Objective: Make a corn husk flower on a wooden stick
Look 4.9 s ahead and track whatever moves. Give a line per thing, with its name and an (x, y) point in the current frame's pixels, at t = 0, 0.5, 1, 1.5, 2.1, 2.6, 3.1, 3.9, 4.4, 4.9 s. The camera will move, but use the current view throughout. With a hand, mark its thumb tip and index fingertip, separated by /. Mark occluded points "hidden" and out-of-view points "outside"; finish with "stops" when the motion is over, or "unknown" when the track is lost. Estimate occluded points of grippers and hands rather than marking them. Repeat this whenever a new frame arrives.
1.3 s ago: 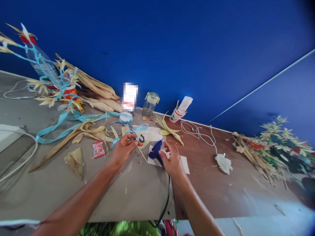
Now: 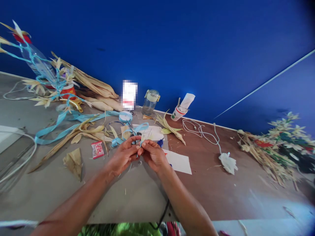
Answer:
thin stick wrapped in blue ribbon: (139, 145) (141, 146) (141, 148) (133, 137) (135, 138) (140, 147) stops
left hand: (142, 145)/(141, 139) (141, 147)/(144, 141) (144, 147)/(142, 134) (134, 143)/(137, 131) (135, 142)/(136, 134) (142, 146)/(144, 137) (144, 145)/(142, 152) (143, 145)/(143, 152) (146, 148)/(142, 152) (143, 146)/(142, 152)
right hand: (142, 143)/(143, 146) (144, 143)/(140, 144) (142, 142)/(145, 148) (149, 140)/(148, 137) (143, 147)/(146, 143) (141, 142)/(145, 148) (141, 144)/(145, 146) (145, 144)/(144, 149) (140, 145)/(146, 147) (145, 143)/(142, 147)

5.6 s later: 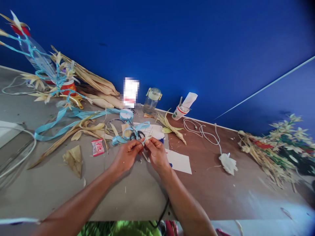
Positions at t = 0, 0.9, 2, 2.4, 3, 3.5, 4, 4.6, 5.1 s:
thin stick wrapped in blue ribbon: (143, 144) (144, 145) (138, 138) (137, 137) (134, 136) stops
left hand: (144, 145)/(143, 151) (147, 148)/(144, 154) (141, 141)/(139, 144) (140, 140)/(138, 143) (138, 139)/(136, 142) (136, 138)/(135, 140) (134, 137)/(133, 139) stops
right hand: (146, 141)/(144, 143) (146, 141)/(147, 145) (156, 137)/(157, 142) (156, 134)/(155, 143) (149, 141)/(152, 145) (155, 136)/(159, 151) (158, 134)/(156, 129) (149, 134)/(146, 136) (150, 135)/(150, 143)

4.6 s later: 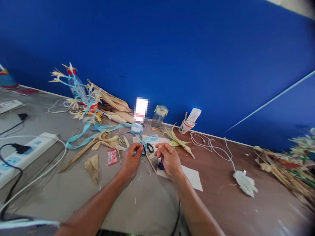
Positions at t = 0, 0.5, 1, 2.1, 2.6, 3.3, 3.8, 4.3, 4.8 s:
thin stick wrapped in blue ribbon: (142, 146) (143, 146) (144, 146) (144, 148) (143, 147) (143, 147) (145, 148) (148, 149) (149, 150)
left hand: (143, 147)/(143, 149) (144, 148)/(143, 150) (145, 148)/(144, 150) (144, 147)/(144, 150) (143, 147)/(142, 149) (144, 147)/(143, 149) (144, 148)/(144, 150) (147, 150)/(146, 152) (149, 153)/(150, 155)
right hand: (158, 145)/(156, 147) (159, 146)/(159, 153) (155, 151)/(156, 149) (145, 164)/(140, 161) (140, 166)/(134, 167) (151, 155)/(147, 158) (155, 149)/(153, 153) (151, 150)/(151, 148) (150, 151)/(151, 153)

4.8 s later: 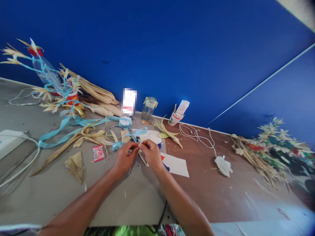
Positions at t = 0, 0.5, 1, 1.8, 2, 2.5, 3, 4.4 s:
left hand: (138, 147)/(139, 148) (139, 146)/(139, 151) (140, 149)/(138, 149) (140, 146)/(142, 152) (140, 147)/(141, 146) (137, 146)/(137, 150) (137, 146)/(137, 150) (139, 151)/(141, 156)
right hand: (139, 145)/(140, 147) (139, 144)/(140, 148) (143, 140)/(145, 143) (144, 141)/(146, 144) (146, 140)/(147, 143) (162, 132)/(164, 135) unknown

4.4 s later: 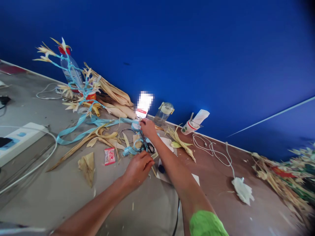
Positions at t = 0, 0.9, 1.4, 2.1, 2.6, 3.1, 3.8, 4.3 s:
left hand: (152, 161)/(153, 166) (151, 160)/(153, 165) (154, 163)/(153, 170) (150, 162)/(152, 166) (150, 157)/(145, 164) (136, 143)/(137, 147) (135, 147)/(139, 144) (139, 144)/(138, 140)
right hand: (141, 123)/(139, 124) (136, 123)/(139, 127) (130, 127)/(133, 131) (126, 125)/(129, 127) (153, 133)/(156, 142) unknown

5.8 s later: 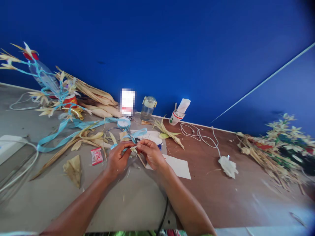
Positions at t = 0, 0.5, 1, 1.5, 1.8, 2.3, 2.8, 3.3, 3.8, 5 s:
small corn husk flower: (134, 150) (137, 150) (134, 150) (136, 151) (137, 152) (139, 151) (138, 152) (139, 153) stops
left hand: (130, 148)/(135, 146) (131, 149)/(136, 148) (131, 148)/(134, 146) (133, 149)/(137, 148) (133, 150)/(137, 149) (133, 149)/(136, 149) (133, 150)/(137, 150) (134, 150)/(138, 151) (135, 151)/(139, 152) (136, 151)/(141, 152)
right hand: (136, 145)/(138, 147) (141, 143)/(143, 144) (136, 145)/(138, 148) (136, 146)/(138, 147) (137, 147)/(139, 146) (143, 144)/(143, 141) (140, 147)/(141, 149) (139, 147)/(141, 150) (140, 146)/(142, 149) (140, 149)/(140, 151)

